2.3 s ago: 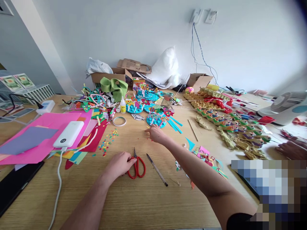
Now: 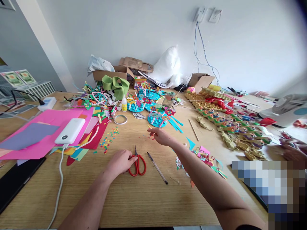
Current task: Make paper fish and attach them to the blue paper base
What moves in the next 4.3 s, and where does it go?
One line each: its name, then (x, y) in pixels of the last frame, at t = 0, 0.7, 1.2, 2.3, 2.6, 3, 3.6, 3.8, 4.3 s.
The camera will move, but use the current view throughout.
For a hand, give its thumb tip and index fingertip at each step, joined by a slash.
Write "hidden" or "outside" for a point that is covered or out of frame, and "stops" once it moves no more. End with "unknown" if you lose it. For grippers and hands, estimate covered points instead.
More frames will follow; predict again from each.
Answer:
tiny dark paper dot: (139, 137) (139, 137) (139, 137) (139, 137) (139, 137) (139, 137) (138, 137) (141, 141) (144, 142)
right hand: (156, 136)/(147, 132) (159, 138)/(149, 133) (159, 138)/(149, 130) (157, 138)/(150, 136) (154, 141)/(146, 140) (151, 139)/(142, 136) (147, 140)/(138, 137) (150, 141)/(141, 140) (153, 142)/(144, 141)

